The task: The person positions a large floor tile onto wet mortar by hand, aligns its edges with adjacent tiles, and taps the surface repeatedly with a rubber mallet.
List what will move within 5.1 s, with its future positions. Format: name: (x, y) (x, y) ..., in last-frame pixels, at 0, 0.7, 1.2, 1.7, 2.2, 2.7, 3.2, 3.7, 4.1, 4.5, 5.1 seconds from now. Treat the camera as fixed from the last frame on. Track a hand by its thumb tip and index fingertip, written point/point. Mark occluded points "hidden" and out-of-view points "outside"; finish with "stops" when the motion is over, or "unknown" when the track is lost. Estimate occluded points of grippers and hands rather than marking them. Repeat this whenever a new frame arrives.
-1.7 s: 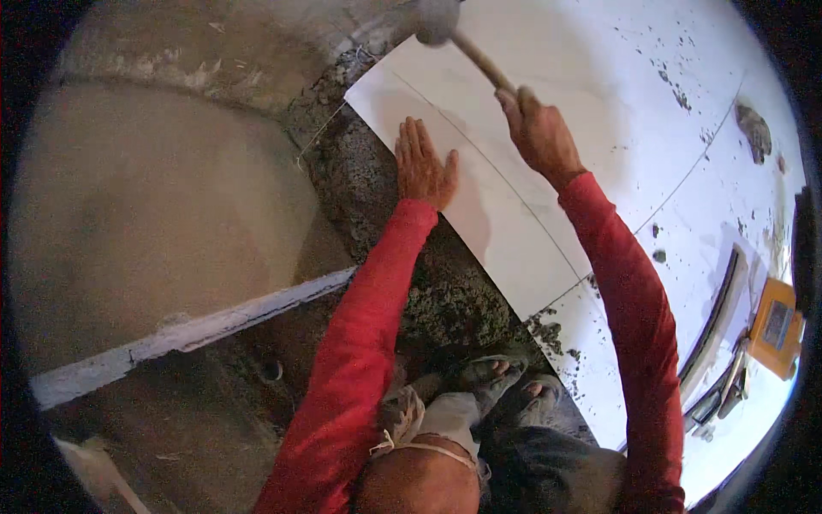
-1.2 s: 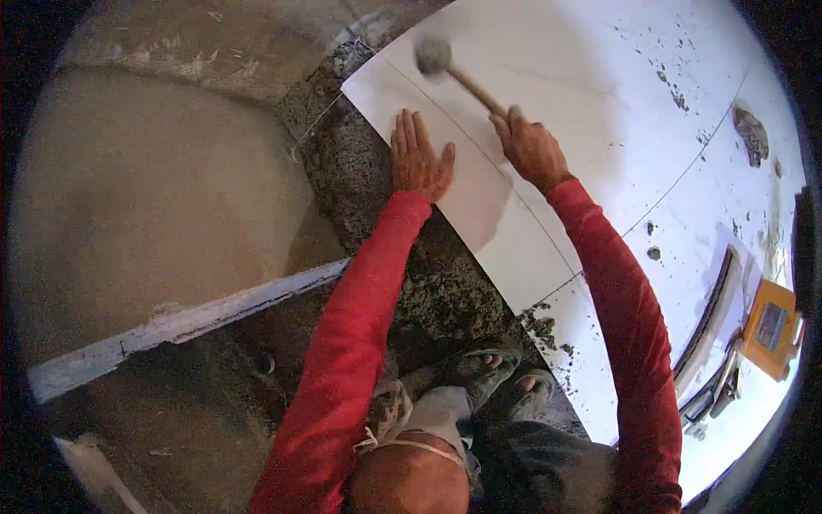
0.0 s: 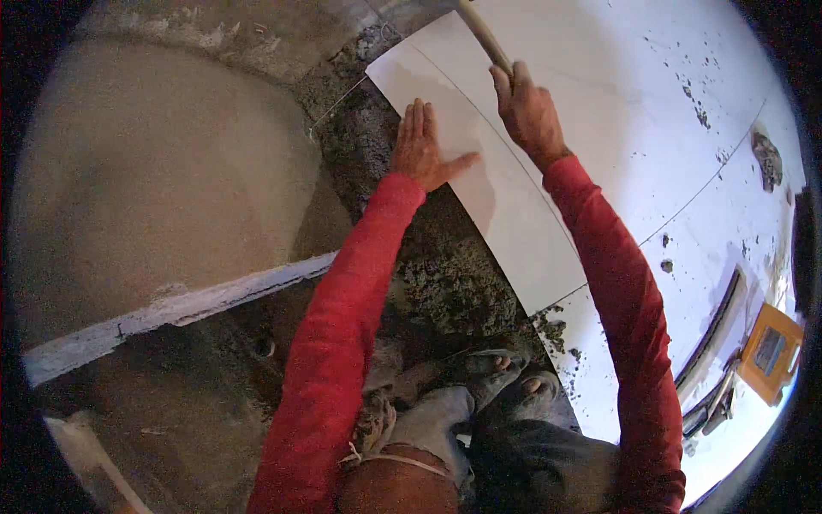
rubber mallet with wooden handle: (480, 32) (409, 22) (433, 57) (513, 18) (515, 6) (529, 56) outside (550, 4) outside (530, 15) (568, 42)
left hand: (472, 158)/(426, 103) (471, 166)/(423, 100) (468, 169)/(424, 101) (471, 169)/(435, 96) (478, 171)/(481, 95) (476, 173)/(482, 90) (499, 161)/(483, 82) (511, 150)/(482, 67) (507, 151)/(481, 68) stops
right hand: (493, 80)/(509, 85) (442, 71)/(461, 73) (462, 86)/(480, 87) (523, 69)/(539, 76) (536, 65)/(551, 73) (539, 73)/(555, 82) (542, 61)/(553, 72) (562, 52)/(573, 60) (555, 48)/(564, 59) (545, 66)/(559, 75) (581, 98)/(590, 106)

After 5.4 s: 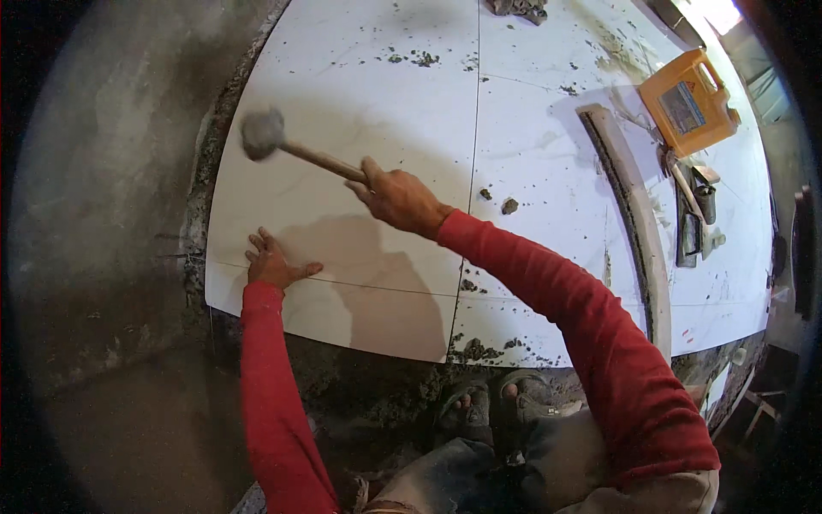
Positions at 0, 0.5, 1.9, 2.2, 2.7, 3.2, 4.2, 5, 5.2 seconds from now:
rubber mallet with wooden handle: (301, 152) (293, 113) (377, 116) (387, 116) (375, 154) (373, 118) (408, 263) (385, 275) (398, 275)
left hand: (319, 270)/(257, 226) (344, 266)/(289, 203) (344, 266)/(287, 202) (343, 267)/(287, 204) (342, 268)/(288, 203) (342, 263)/(288, 201) (342, 269)/(303, 214) (348, 289)/(310, 224) (352, 287)/(311, 224)
right hand: (344, 187)/(363, 177) (358, 170)/(378, 161) (416, 158)/(434, 158) (422, 155)/(440, 153) (418, 192)/(437, 186) (426, 194)/(440, 184) (454, 282)/(470, 267) (458, 310)/(468, 289) (456, 299)/(467, 282)

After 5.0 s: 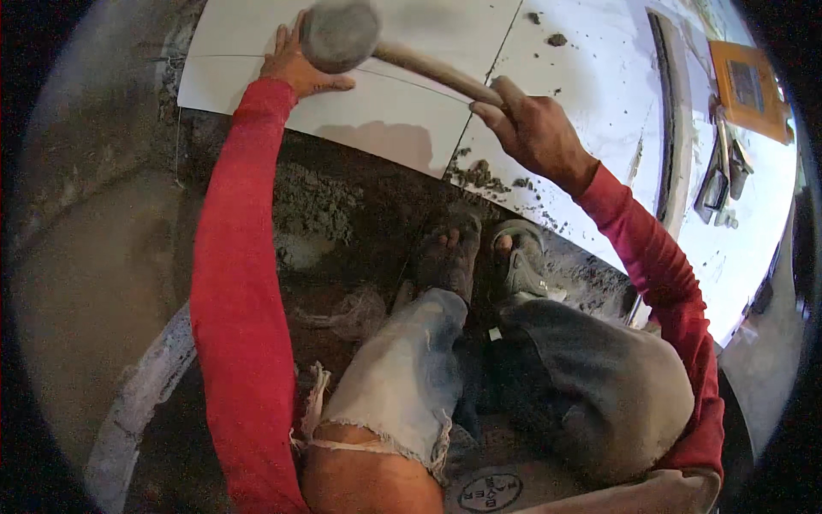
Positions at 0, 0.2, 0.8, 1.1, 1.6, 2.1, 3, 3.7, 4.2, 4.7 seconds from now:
rubber mallet with wooden handle: (398, 57) (413, 61) (354, 4) (331, 19) (301, 34) (323, 66) (277, 25) outside outside (261, 11)
left hand: (343, 89)/(317, 17) (350, 85)/(320, 13) (344, 122)/(274, 66) (338, 130)/(273, 67) (328, 139)/(277, 66) (324, 145)/(273, 81) (321, 143)/(257, 82) (322, 134)/(258, 74) (320, 130)/(257, 70) (322, 119)/(261, 67)
right hand: (476, 116)/(492, 99) (476, 105)/(492, 93) (401, 55)/(422, 42) (389, 68)/(405, 51) (384, 78)/(404, 61) (373, 88)/(394, 71) (316, 41)/(340, 30) outside (284, 14)/(307, 2) (301, 16)/(319, 4)

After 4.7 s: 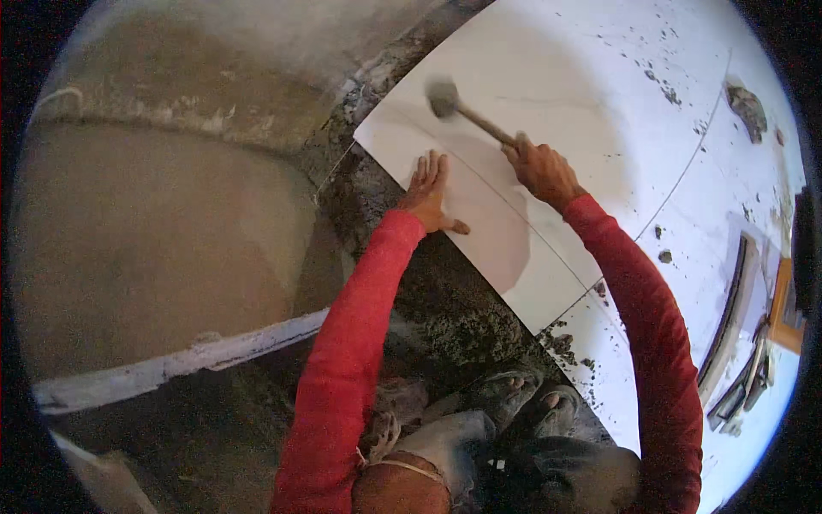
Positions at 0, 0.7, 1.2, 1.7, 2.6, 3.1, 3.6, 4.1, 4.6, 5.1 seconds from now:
rubber mallet with wooden handle: (471, 116) (467, 82) (476, 124) (491, 115) (496, 118) (523, 101) (513, 254) (392, 319) (373, 338) (525, 261)
right hand: (501, 144)/(516, 140) (515, 152)/(531, 146) (511, 158)/(525, 150) (521, 165)/(537, 162) (533, 173)/(549, 170) (562, 185)/(575, 186) (615, 252)/(628, 224) (498, 376)/(503, 333) (528, 357)/(530, 331) (524, 339)/(538, 325)

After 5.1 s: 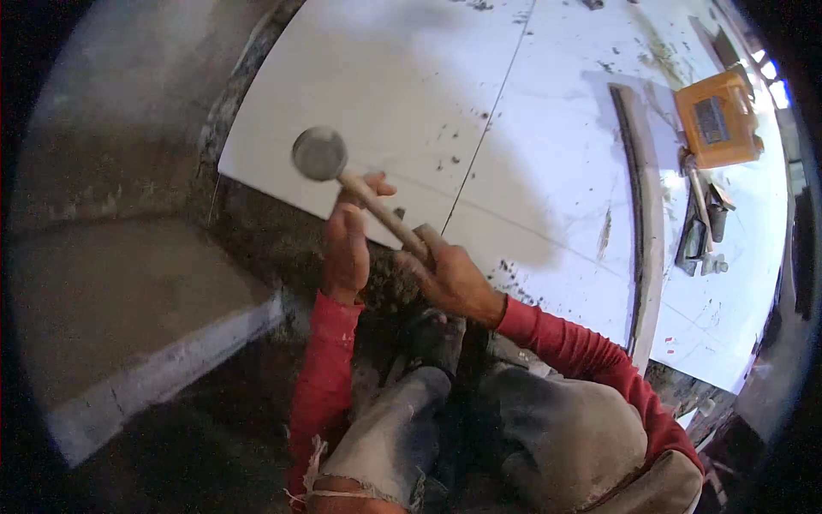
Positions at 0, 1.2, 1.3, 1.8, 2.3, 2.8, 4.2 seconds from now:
rubber mallet with wooden handle: (361, 191) (367, 32) (363, 45) (334, 13) outside (349, 5) outside
left hand: (369, 206)/(374, 187) (364, 141)/(327, 115) (363, 141)/(326, 115) (366, 141)/(327, 115) (366, 122)/(325, 97) (356, 69)/(319, 52) (344, 46)/(327, 30)
right hand: (394, 259)/(409, 245) (394, 72)/(410, 75) (393, 79)/(410, 81) (372, 64)/(389, 66) (375, 32)/(391, 38) (367, 32)/(382, 35) (426, 16)/(439, 12)

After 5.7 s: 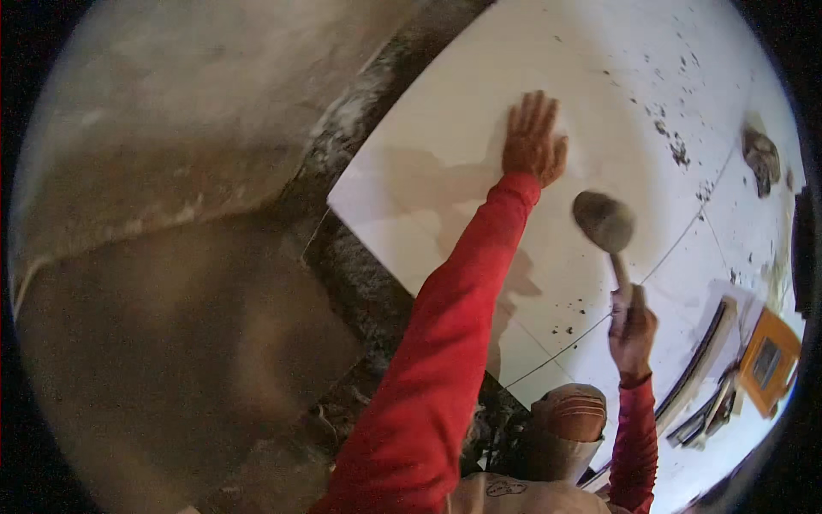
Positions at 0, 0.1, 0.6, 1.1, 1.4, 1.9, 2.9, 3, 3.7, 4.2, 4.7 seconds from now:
rubber mallet with wooden handle: (618, 263) (648, 272) (553, 291) (551, 293) (572, 330) (557, 304) (507, 344) (484, 308) (487, 310) (466, 304) (520, 353)
left hand: (559, 142)/(553, 104) (543, 149)/(546, 114) (527, 156)/(528, 126) (529, 154)/(525, 123) (520, 173)/(527, 142) (519, 169)/(523, 143) (516, 181)/(522, 151) stops
right hand: (616, 302)/(622, 298) (637, 305)/(640, 296) (571, 328)/(579, 313) (560, 319)/(571, 305) (569, 328)/(580, 320) (555, 327)/(567, 309) (516, 333)/(526, 316) (512, 328)/(523, 312) (508, 339)/(522, 321) (501, 331)/(513, 311) (541, 362)/(556, 344)

